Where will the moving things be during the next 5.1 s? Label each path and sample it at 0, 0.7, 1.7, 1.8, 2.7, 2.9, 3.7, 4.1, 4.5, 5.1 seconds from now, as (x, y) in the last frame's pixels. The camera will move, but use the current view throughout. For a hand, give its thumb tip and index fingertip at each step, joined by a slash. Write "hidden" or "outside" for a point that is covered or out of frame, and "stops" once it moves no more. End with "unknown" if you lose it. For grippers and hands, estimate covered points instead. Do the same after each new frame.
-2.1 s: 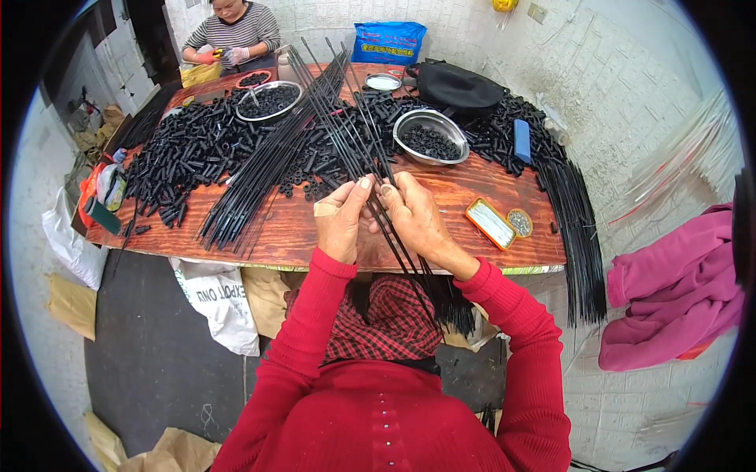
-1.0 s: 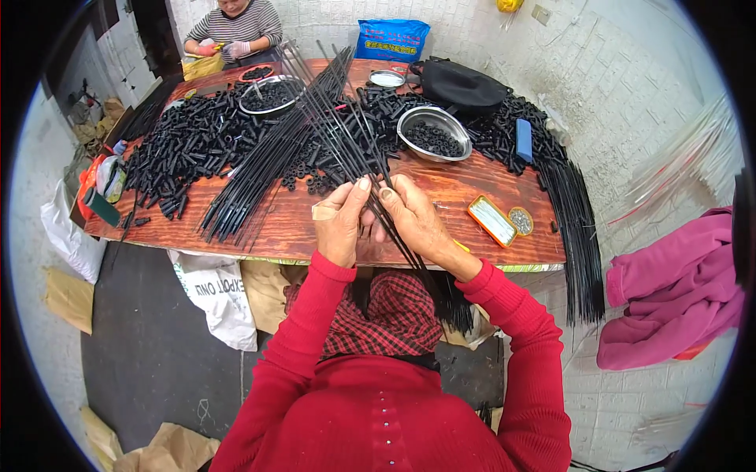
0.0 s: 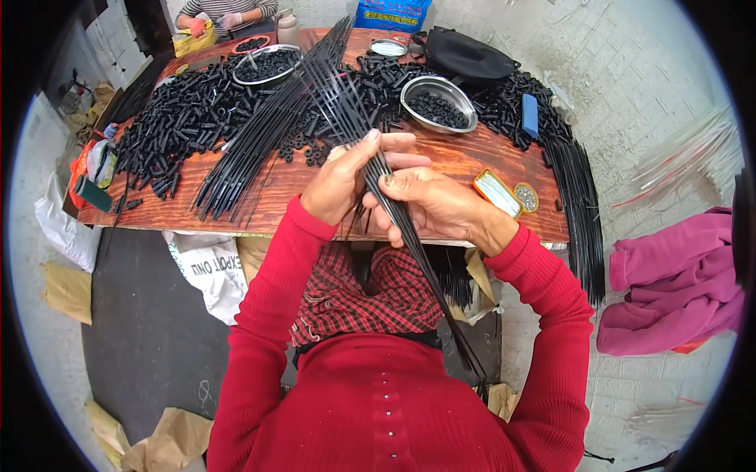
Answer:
bundle of black umbrella ribs: (380, 179) (381, 188) (415, 161) (397, 170) (372, 176) (369, 194) (364, 228) (369, 231) (376, 235) (377, 236)
left hand: (373, 130)/(409, 138) (378, 200)/(399, 173) (383, 161)/(395, 153) (384, 162)/(391, 152) (374, 172)/(385, 164) (371, 170)/(381, 165) (381, 152)/(390, 151) (375, 159)/(390, 152) (384, 167)/(399, 158) (381, 176)/(396, 168)
right hand: (384, 177)/(368, 201) (406, 154)/(366, 206) (414, 169)/(394, 174) (401, 189)/(384, 193) (372, 197)/(357, 196) (369, 219)/(359, 223) (363, 250)/(355, 250) (365, 250)/(360, 249) (366, 255)/(359, 253) (376, 257)/(367, 253)

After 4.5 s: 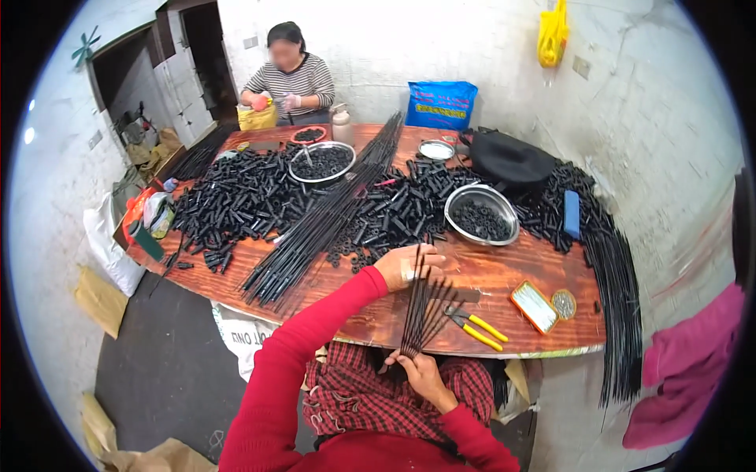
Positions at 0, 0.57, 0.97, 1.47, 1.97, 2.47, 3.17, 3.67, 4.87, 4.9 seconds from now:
bundle of black umbrella ribs: (412, 340) (414, 340) (408, 341) (406, 345) (408, 338) (409, 331) (410, 331) (405, 337) (404, 324) (404, 324)
left hand: (425, 276)/(439, 268) (422, 284)/(437, 277) (407, 294)/(435, 279) (402, 294)/(437, 274) (395, 366)/(425, 331) (412, 357)/(436, 326) (410, 351)/(435, 326) (403, 350)/(431, 326) (403, 323)/(419, 311) (403, 323)/(420, 311)
right hand: (400, 357)/(393, 355) (410, 359)/(402, 354) (400, 362)/(392, 358) (397, 367)/(390, 365) (398, 363)/(393, 362) (399, 355)/(391, 353) (405, 357)/(408, 341) (408, 359)/(422, 323) (393, 338)/(404, 329) (393, 339)/(403, 329)

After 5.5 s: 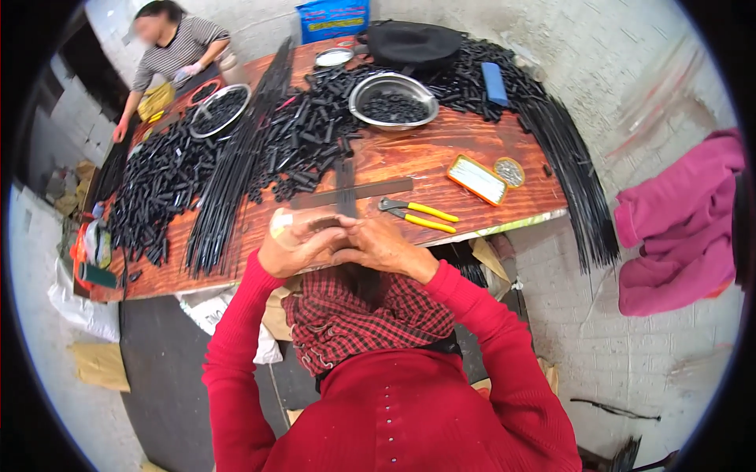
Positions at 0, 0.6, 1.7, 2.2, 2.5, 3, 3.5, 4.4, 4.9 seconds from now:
left hand: (336, 234)/(347, 223) (340, 229)/(347, 216) (340, 232)/(343, 225) (325, 230)/(326, 217) (330, 224)/(339, 216) (334, 227)/(343, 218) (342, 227)/(351, 216) (347, 233)/(353, 220) (351, 235)/(354, 224)
right hand: (336, 260)/(340, 242) (363, 219)/(360, 199) (340, 221)/(338, 209) (332, 219)/(332, 207) (426, 178)/(424, 171) (469, 174)/(471, 174) (469, 166)/(469, 163) (371, 217)/(357, 209) (369, 219)/(358, 208)

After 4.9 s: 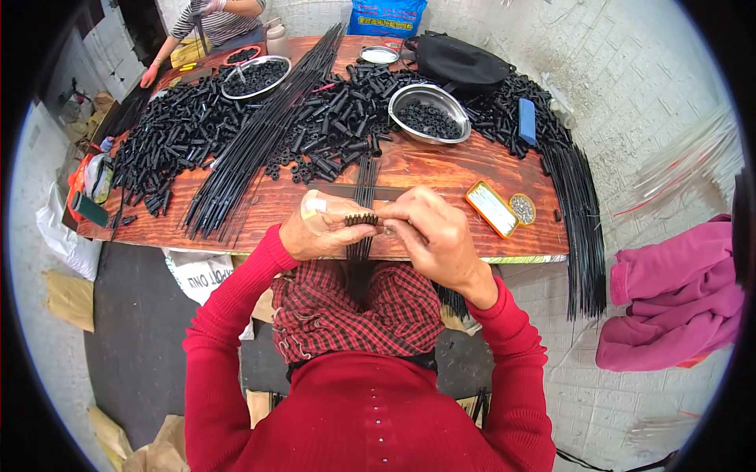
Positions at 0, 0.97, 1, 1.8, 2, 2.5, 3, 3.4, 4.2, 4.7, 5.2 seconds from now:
left hand: (369, 233)/(375, 223) (372, 239)/(376, 227) (372, 239)/(377, 226) (374, 248)/(382, 236) (377, 258)/(387, 236) (385, 256)/(388, 246) (379, 265)/(380, 228) (374, 268)/(378, 226) (376, 264)/(380, 224) (375, 265)/(381, 245) (376, 265)/(386, 224)
right hand: (394, 222)/(387, 209) (383, 229)/(377, 212) (381, 229)/(375, 212) (362, 220)/(362, 208) (355, 217)/(360, 208) (333, 226)/(351, 212) (349, 213)/(365, 207) (342, 221)/(354, 214) (330, 233)/(348, 225) (322, 231)/(335, 218) (380, 255)/(392, 196)

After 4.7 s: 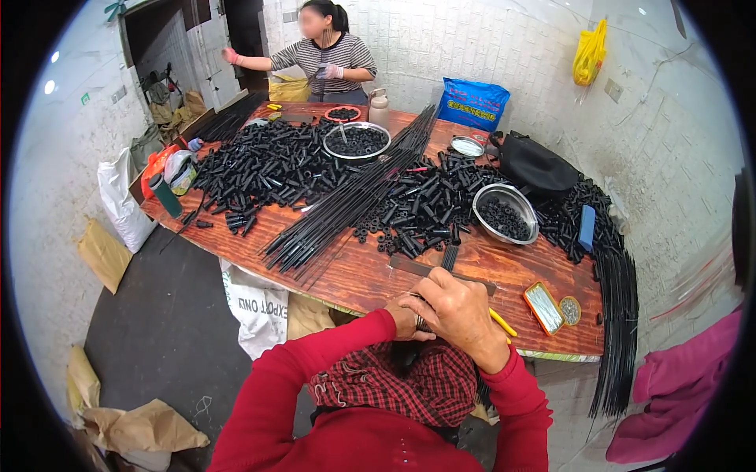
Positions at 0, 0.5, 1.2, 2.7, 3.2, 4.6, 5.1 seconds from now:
thin silver wire: hidden (441, 308) (409, 316) (441, 348) (429, 346) (402, 349) (402, 345)
left hand: (428, 341)/(438, 324) (431, 341)/(449, 307) (427, 341)/(450, 302) (425, 340)/(444, 300) stops
right hand: (408, 302)/(421, 294) (454, 331)/(475, 286) (481, 317)/(483, 312) (514, 266)/(511, 260) (524, 289)/(523, 286) (540, 291)/(541, 291) (550, 290)/(549, 287)

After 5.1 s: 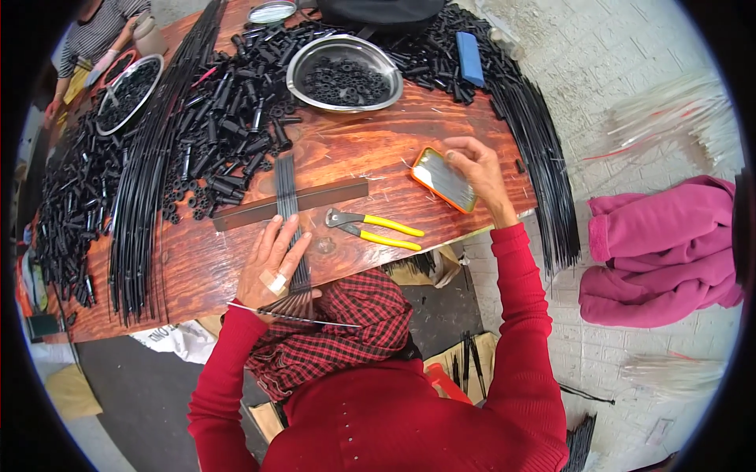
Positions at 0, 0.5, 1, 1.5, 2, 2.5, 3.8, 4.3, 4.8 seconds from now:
thin silver wire: (293, 319) (334, 319) (357, 337) (345, 343) (342, 345) (338, 348) (327, 373) (306, 394) hidden
thin silver wire: hidden (324, 152) (302, 152) (300, 154) (298, 152) (297, 154) (292, 156) stops
right hand: (449, 154)/(447, 149) (326, 151)/(321, 149) (312, 155)/(306, 152) (309, 155)/(304, 153) (307, 154)/(305, 149) (310, 153)/(306, 149) (309, 155)/(302, 149) stops

